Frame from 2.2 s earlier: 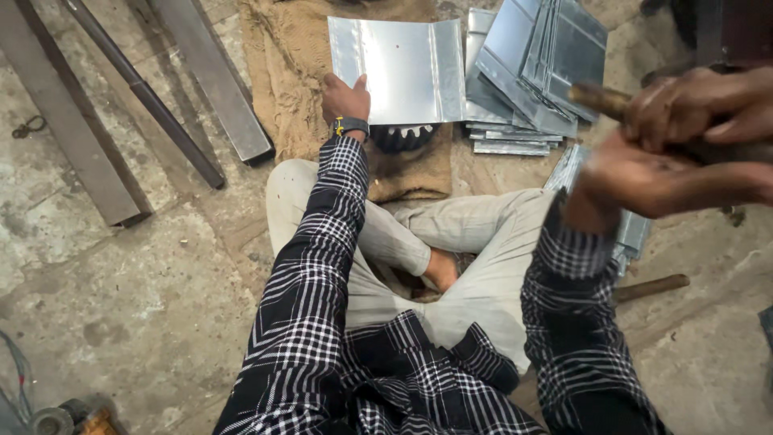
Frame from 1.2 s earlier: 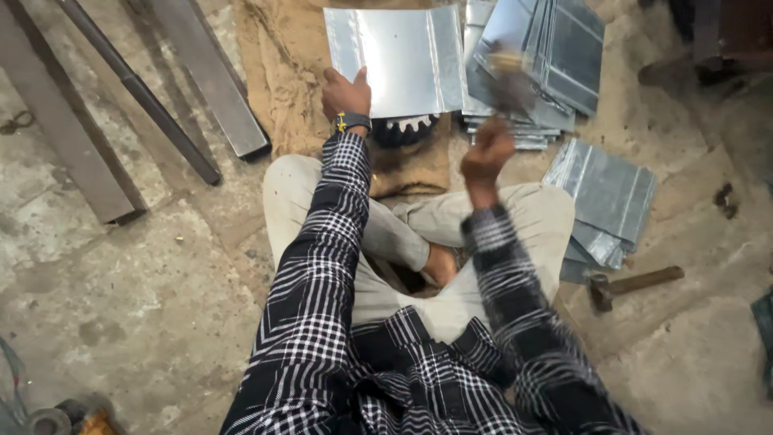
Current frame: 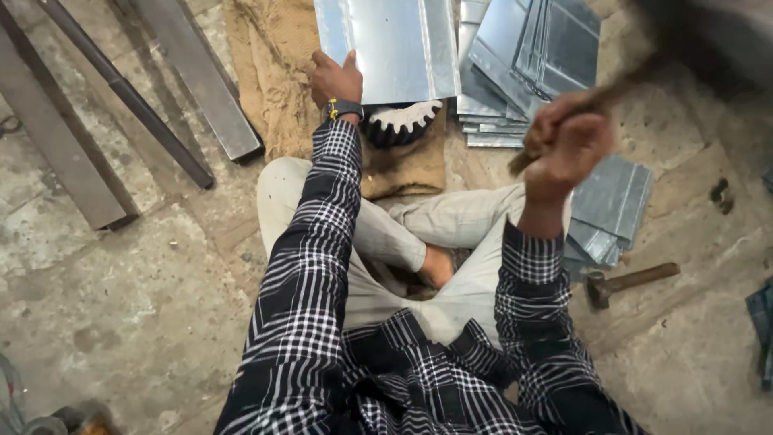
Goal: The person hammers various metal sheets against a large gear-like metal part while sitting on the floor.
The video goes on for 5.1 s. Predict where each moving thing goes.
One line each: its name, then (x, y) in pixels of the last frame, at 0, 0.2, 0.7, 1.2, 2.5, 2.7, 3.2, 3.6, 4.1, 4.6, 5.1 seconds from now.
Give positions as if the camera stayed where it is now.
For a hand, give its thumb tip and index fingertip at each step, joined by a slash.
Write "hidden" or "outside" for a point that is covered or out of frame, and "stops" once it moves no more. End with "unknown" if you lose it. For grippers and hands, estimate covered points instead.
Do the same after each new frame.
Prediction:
galvanized metal sheet with a small hole: (388, 45) (388, 46) (387, 49) (389, 49) (388, 55) (390, 56) (391, 64) (391, 66) (393, 63) (394, 74) (395, 77)
heavy hammer with wooden handle: (640, 75) (618, 134) (555, 72) (493, 76) (496, 81) (462, 83) (449, 99) (502, 83) (450, 105) (498, 85) (484, 84)
left hand: (354, 49)/(325, 61) (354, 50)/(324, 62) (354, 54)/(325, 65) (357, 52)/(326, 62) (356, 56)/(324, 65) (358, 60)/(324, 67) (361, 65)/(327, 71) (360, 68)/(327, 74) (364, 65)/(332, 70) (361, 76)/(330, 81) (362, 81)/(331, 87)
right hand: (560, 125)/(537, 123) (538, 144)/(534, 120) (506, 132)/(490, 139) (481, 133)/(473, 150) (478, 130)/(469, 144) (469, 128)/(465, 145) (469, 127)/(465, 145) (475, 133)/(464, 139) (465, 135)/(460, 149) (486, 131)/(479, 142) (472, 131)/(464, 147)

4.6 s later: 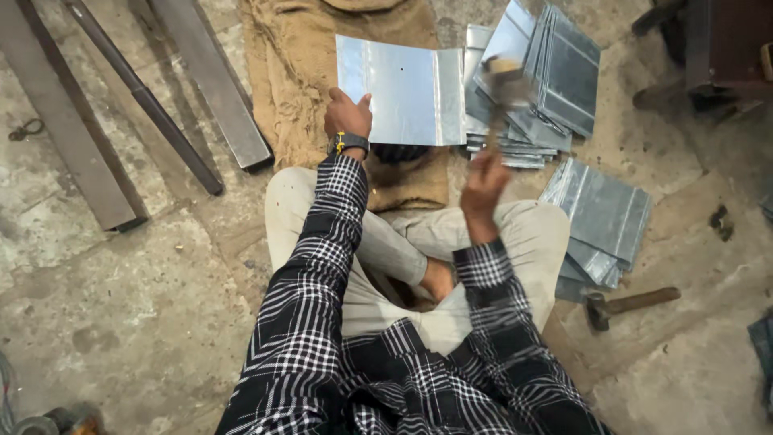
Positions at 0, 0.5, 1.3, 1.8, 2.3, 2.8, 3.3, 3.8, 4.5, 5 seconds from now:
galvanized metal sheet with a small hole: (401, 93) (402, 96) (403, 99) (405, 113) (407, 114) (407, 123) (406, 123) (405, 121) (403, 135) (404, 133)
heavy hammer with wooden handle: (500, 106) (487, 105) (473, 115) (463, 110) (475, 121) (533, 110) (513, 111) (476, 124) (594, 105) (496, 84)
left hand: (370, 94)/(340, 98) (370, 99)/(340, 103) (374, 103)/(343, 107) (375, 117)/(346, 120) (377, 119)/(346, 119) (375, 129)/(347, 131) (373, 128)/(346, 132) (373, 126)/(345, 128) (370, 140)/(342, 144) (372, 140)/(344, 142)
right hand: (488, 149)/(482, 160) (475, 149)/(467, 165) (476, 156)/(467, 174) (478, 145)/(471, 161) (478, 151)/(472, 163) (497, 159)/(484, 164) (486, 161)/(477, 173) (468, 168)/(460, 182) (509, 158)/(499, 153) (478, 137)/(470, 147)

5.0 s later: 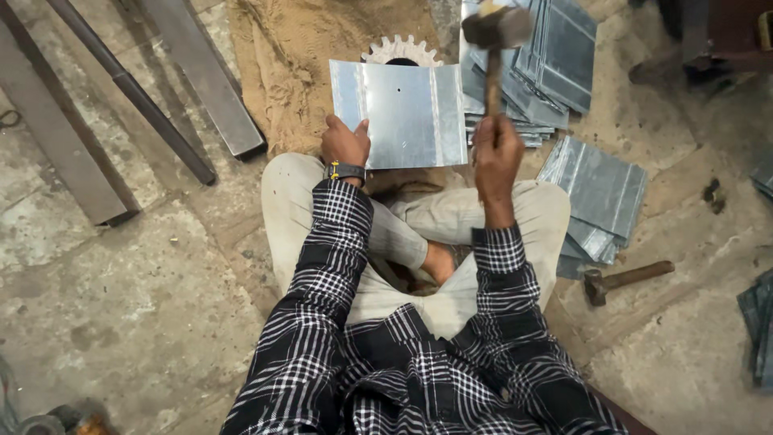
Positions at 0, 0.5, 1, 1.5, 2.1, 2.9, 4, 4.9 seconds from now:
galvanized metal sheet with a small hole: (399, 115) (397, 120) (397, 119) (376, 118) (373, 116) (373, 118) (375, 98) (375, 73)
heavy hammer with wooden handle: (494, 60) (463, 71) (441, 86) (659, 66) (501, 52) (496, 50) (493, 70) (489, 79)
left hand: (366, 123)/(337, 126) (365, 127)/(336, 129) (365, 127)/(335, 130) (343, 123)/(313, 124) (340, 121)/(310, 122) (340, 123)/(310, 125) (342, 99)/(311, 100) (339, 65)/(307, 61)
right hand: (475, 116)/(468, 127) (467, 108)/(463, 122) (468, 112)/(463, 128) (561, 124)/(554, 97) (478, 111)/(483, 106) (480, 97)/(489, 71) (480, 108)/(492, 78) (480, 106)/(491, 74)

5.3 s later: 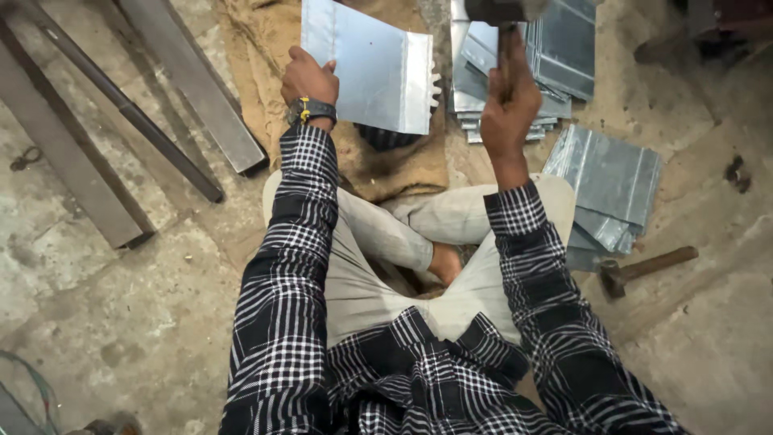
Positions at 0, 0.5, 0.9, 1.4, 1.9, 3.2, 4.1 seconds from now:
galvanized metal sheet with a small hole: (367, 66) (364, 62) (366, 61) (364, 55) (361, 51) (361, 62) (365, 110)
heavy hammer with wooden handle: (506, 27) (489, 62) (453, 86) (456, 92) (454, 92) (451, 101) (471, 89)
left hand: (332, 64)/(301, 63) (331, 57)/(300, 59) (333, 58)/(303, 60) (329, 53)/(299, 58) (325, 48)/(295, 52) (330, 65)/(300, 69) (333, 121)/(303, 122)
right hand: (481, 91)/(497, 60) (469, 105)/(485, 74) (454, 124)/(457, 90) (455, 128)/(462, 96) (454, 132)/(461, 99) (452, 131)/(460, 97) (467, 122)/(479, 92)

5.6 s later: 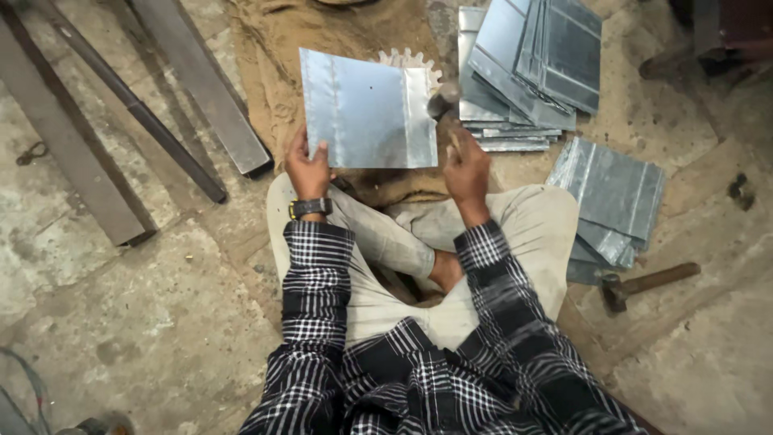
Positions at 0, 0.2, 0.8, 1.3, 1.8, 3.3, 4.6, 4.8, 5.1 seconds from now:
galvanized metal sheet with a small hole: (368, 112) (370, 113) (374, 132) (372, 131) (372, 131) (394, 69) (392, 105) (386, 109) (387, 111)
heavy hammer with wooden handle: (447, 117) (466, 86) (489, 86) (454, 98) (447, 101) (446, 164) (448, 167) (454, 161) (479, 145)
left hand: (325, 141)/(308, 120) (326, 146)/(309, 123) (328, 163)/(311, 143) (327, 162)/(309, 144) (325, 164)/(308, 143) (373, 110)/(364, 109) (411, 108)/(384, 71) (404, 108)/(378, 75) (406, 86)/(384, 52)
right hand: (457, 140)/(459, 115) (462, 132)/(470, 107) (473, 120)/(485, 97) (460, 128)/(464, 106) (452, 126)/(454, 103) (437, 173)/(451, 159) (448, 173)/(450, 157) (458, 170)/(460, 151) (473, 157)/(481, 135)

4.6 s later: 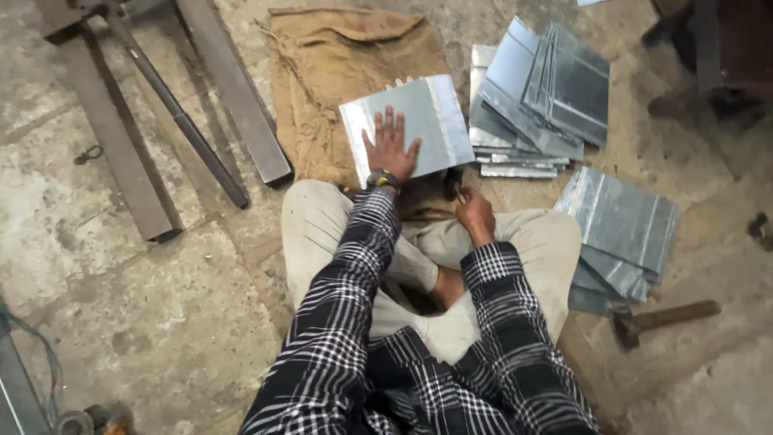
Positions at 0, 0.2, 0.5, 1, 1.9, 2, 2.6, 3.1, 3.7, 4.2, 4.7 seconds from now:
heavy hammer with wooden handle: (458, 191) (464, 186) (488, 171) (442, 120) (598, 64) (619, 71) (615, 68) (489, 87) (460, 102) (495, 115) (665, 125)
left hand: (424, 133)/(401, 100) (418, 133)/(396, 103) (421, 114)/(402, 84) (418, 122)/(410, 91) (420, 128)/(414, 96) (421, 130)/(414, 97) (414, 112)/(404, 80) (413, 105)/(403, 71) (412, 104)/(402, 71) (414, 99)/(406, 66) (423, 110)/(407, 84)
right hand: (457, 197)/(460, 182) (467, 194)/(470, 177) (482, 182)/(490, 162) (451, 152)/(458, 131) (523, 132)/(502, 130) (535, 128)/(516, 121) (526, 129)/(517, 132) (490, 133)/(482, 147) (467, 120)/(472, 127) (483, 130)/(486, 131) (557, 147)/(537, 138)

